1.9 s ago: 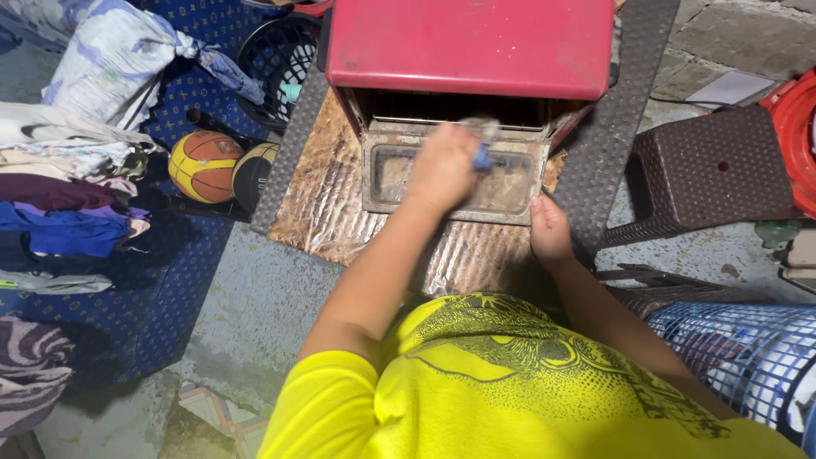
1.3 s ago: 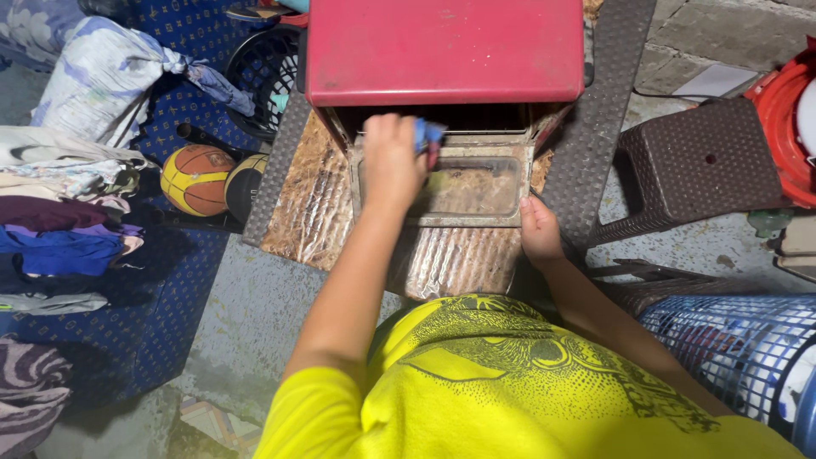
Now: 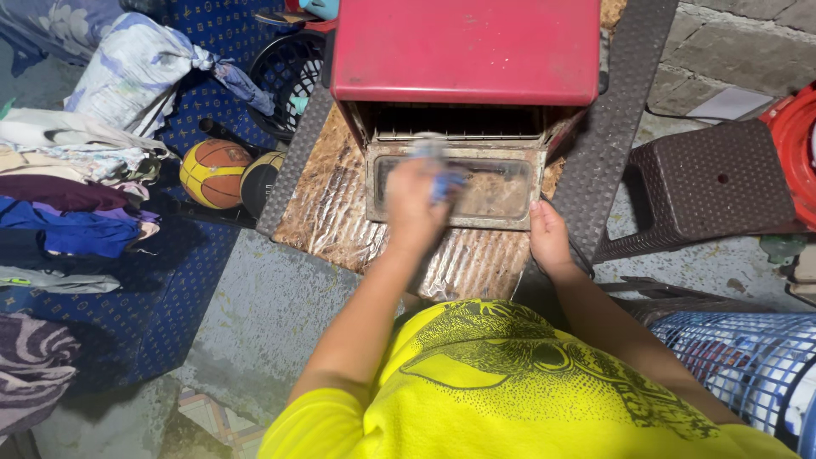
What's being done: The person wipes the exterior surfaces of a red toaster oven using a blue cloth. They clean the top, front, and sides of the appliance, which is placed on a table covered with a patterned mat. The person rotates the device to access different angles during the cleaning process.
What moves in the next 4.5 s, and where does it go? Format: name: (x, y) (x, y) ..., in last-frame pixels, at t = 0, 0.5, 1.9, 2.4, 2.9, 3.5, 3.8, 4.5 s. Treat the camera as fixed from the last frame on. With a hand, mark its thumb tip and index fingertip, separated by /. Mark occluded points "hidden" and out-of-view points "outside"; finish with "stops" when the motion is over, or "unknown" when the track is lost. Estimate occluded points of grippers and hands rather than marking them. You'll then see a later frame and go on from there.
blue patterned cloth: (437, 170) (457, 210) (529, 188) (496, 194) (523, 229) (542, 164) (539, 161) (542, 174)
left hand: (456, 188)/(453, 179) (447, 234)/(460, 210) (519, 208)/(521, 197) (487, 213)/(497, 189) (514, 223)/(525, 201) (384, 153)/(351, 134) (385, 159)/(354, 140) (381, 165)/(351, 145)
right hand: (534, 206)/(521, 208) (537, 204)/(522, 208) (537, 206)/(520, 208) (530, 208)/(519, 210) (538, 202)/(532, 191) (567, 108)/(586, 107) (566, 109)/(581, 110) (569, 120)/(580, 133)

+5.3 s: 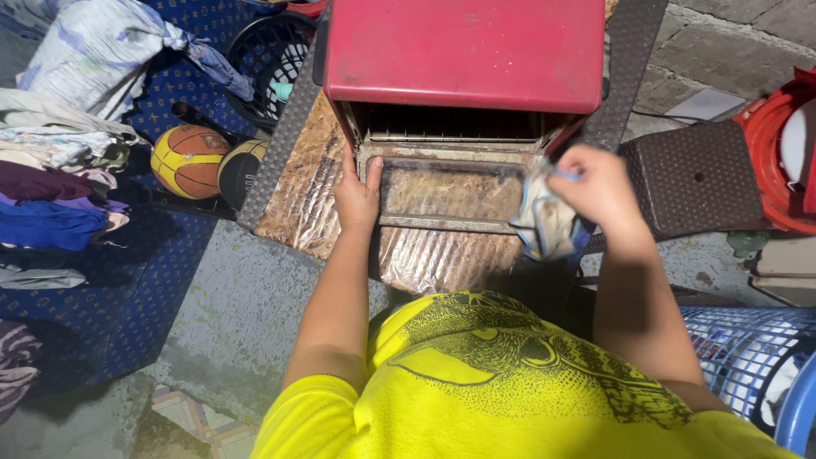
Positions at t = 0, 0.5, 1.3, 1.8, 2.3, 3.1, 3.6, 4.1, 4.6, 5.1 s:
blue patterned cloth: (547, 213) (540, 178) (526, 169) (483, 171) (406, 173) (496, 152) (391, 165) (380, 173) (427, 200) (537, 189)
left hand: (380, 158)/(347, 138) (381, 160)/(347, 139) (382, 159)/(350, 138) (384, 159)/(351, 137) (371, 159)/(353, 138) (361, 160)/(352, 140) (372, 168)/(360, 142) (374, 174)/(355, 140) (363, 161)/(352, 138) (363, 159)/(353, 138)
right hand: (556, 180)/(564, 175) (556, 139)/(568, 127) (516, 188)/(539, 175) (476, 211)/(495, 165) (427, 211)/(413, 164) (487, 193)/(506, 148) (409, 204)/(396, 159) (404, 203)/(378, 173) (458, 230)/(435, 203) (553, 209)/(555, 189)

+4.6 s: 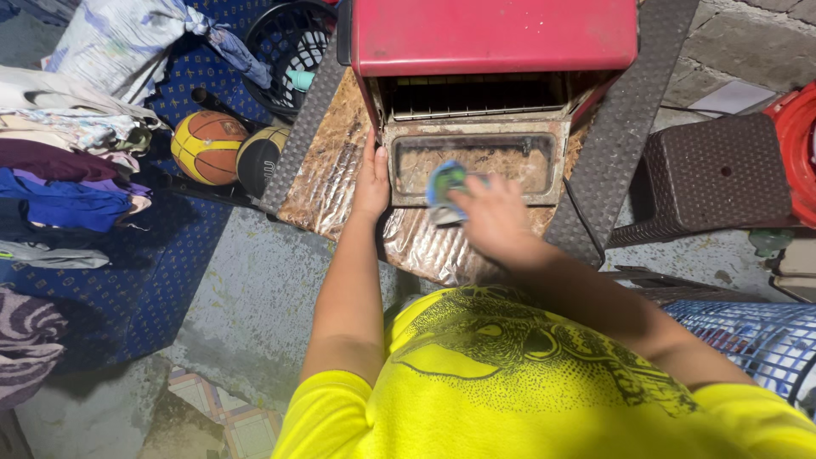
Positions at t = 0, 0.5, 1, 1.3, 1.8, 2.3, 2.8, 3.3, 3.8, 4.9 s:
blue patterned cloth: (447, 190) (560, 180) (467, 151) (531, 136) (552, 169) (477, 182) (417, 187) (452, 204) (562, 205) (537, 160)
left hand: (382, 150)/(372, 127) (382, 148)/(372, 127) (385, 151)/(373, 132) (384, 150)/(372, 128) (383, 150)/(371, 128) (386, 152)/(375, 131) (384, 181)/(391, 169) (402, 185)/(408, 184) (401, 183)/(408, 181) (393, 183)/(397, 190)
right hand: (478, 220)/(454, 193) (575, 200)/(578, 181) (449, 190)/(431, 149) (521, 171)/(516, 120) (543, 198)/(560, 158) (485, 224)/(483, 186) (416, 210)/(390, 185) (456, 230)/(427, 205) (556, 229)/(539, 202) (521, 194)/(518, 152)

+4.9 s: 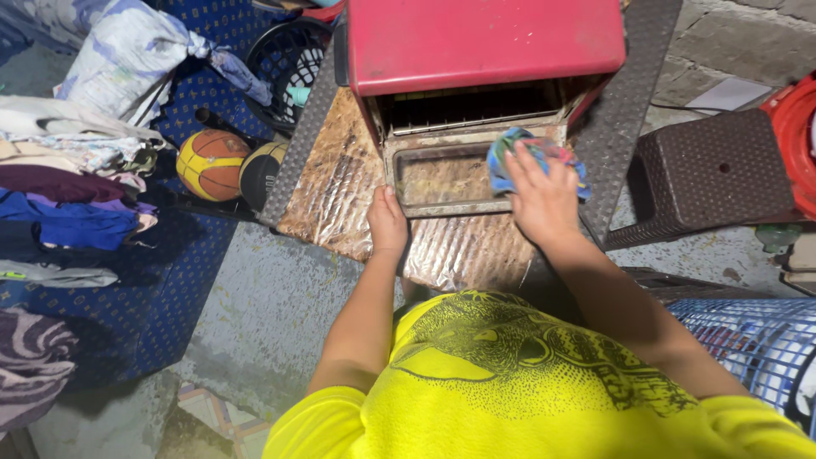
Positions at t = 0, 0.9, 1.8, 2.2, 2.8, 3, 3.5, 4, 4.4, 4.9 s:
blue patterned cloth: (529, 161) (494, 67) (610, 17) (453, 9) (419, 64) (421, 57) outside outside (415, 6) (433, 72)
right hand: (515, 195)/(510, 154) (455, 107)/(450, 57) outside (385, 34)/outside (376, 122)/(356, 77) (375, 105)/(359, 63) (365, 44)/(356, 20) (357, 42)/(349, 17) (365, 77)/(363, 57) (397, 140)/(387, 100)

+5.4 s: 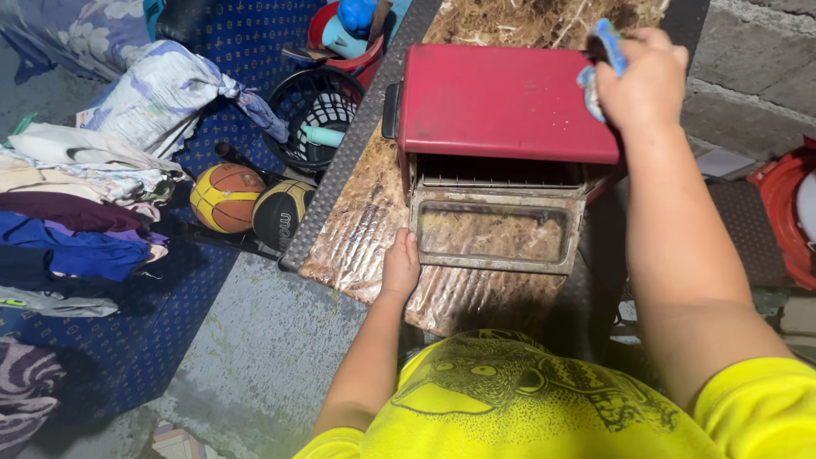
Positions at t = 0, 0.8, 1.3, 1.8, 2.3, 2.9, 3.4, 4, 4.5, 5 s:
red toaster oven: (516, 125) (516, 125) (516, 125) (516, 125) (516, 125) (526, 123) (528, 118) (528, 117) (522, 122) (529, 114)
blue patterned cloth: (602, 68) (632, 93) (637, 189) (615, 89) (621, 151) (623, 253) (597, 229) (513, 173) (539, 178) (555, 181)
left hand: (412, 235)/(412, 238) (410, 234)/(410, 238) (410, 235)/(409, 237) (410, 235)/(410, 238) (408, 234)/(409, 240) (424, 232)/(401, 197) (440, 168)/(373, 115) (449, 166)/(420, 125) (437, 168)/(414, 130) (448, 166)/(425, 130)
right hand: (606, 71)/(614, 50) (643, 93)/(651, 81) (649, 187)/(653, 173) (632, 69)/(639, 53) (639, 141)/(641, 135) (608, 249)/(635, 190) (603, 198)/(651, 152) (501, 189)/(516, 161) (532, 200)/(530, 182) (525, 189)/(532, 173)

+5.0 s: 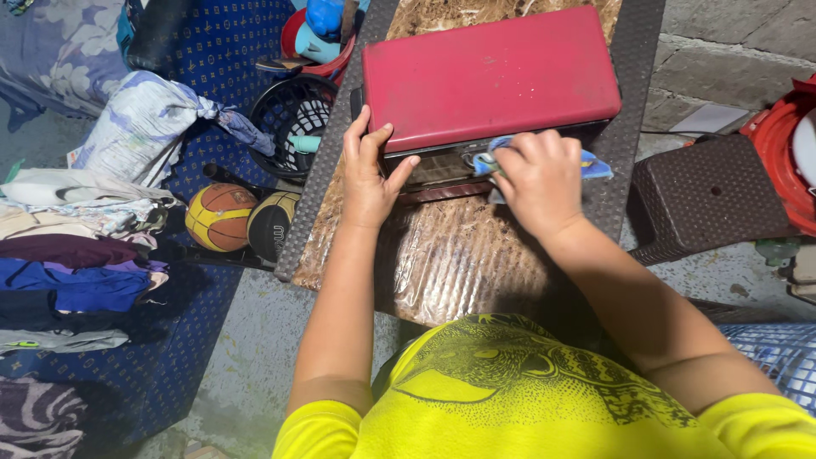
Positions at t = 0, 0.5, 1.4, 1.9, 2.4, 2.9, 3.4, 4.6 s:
red toaster oven: (487, 98) (487, 101) (491, 98) (490, 100) (494, 111) (496, 117) (479, 106) (481, 103)
blue patterned cloth: (523, 162) (500, 161) (434, 216) (491, 218) (498, 211) (551, 182) (540, 196) (464, 219)
left hand: (416, 161)/(388, 128) (415, 162)/(388, 129) (423, 162)/(392, 129) (345, 117)/(350, 102) (372, 137)/(368, 120) (432, 212)/(410, 196) (504, 261)/(516, 238) (478, 230)/(477, 206)
right hand: (495, 174)/(498, 157) (471, 171)/(483, 164) (424, 207)/(427, 196) (512, 172)/(500, 181) (537, 156)/(514, 167) (593, 115)/(565, 132) (583, 137)/(568, 129) (486, 163)/(536, 99)

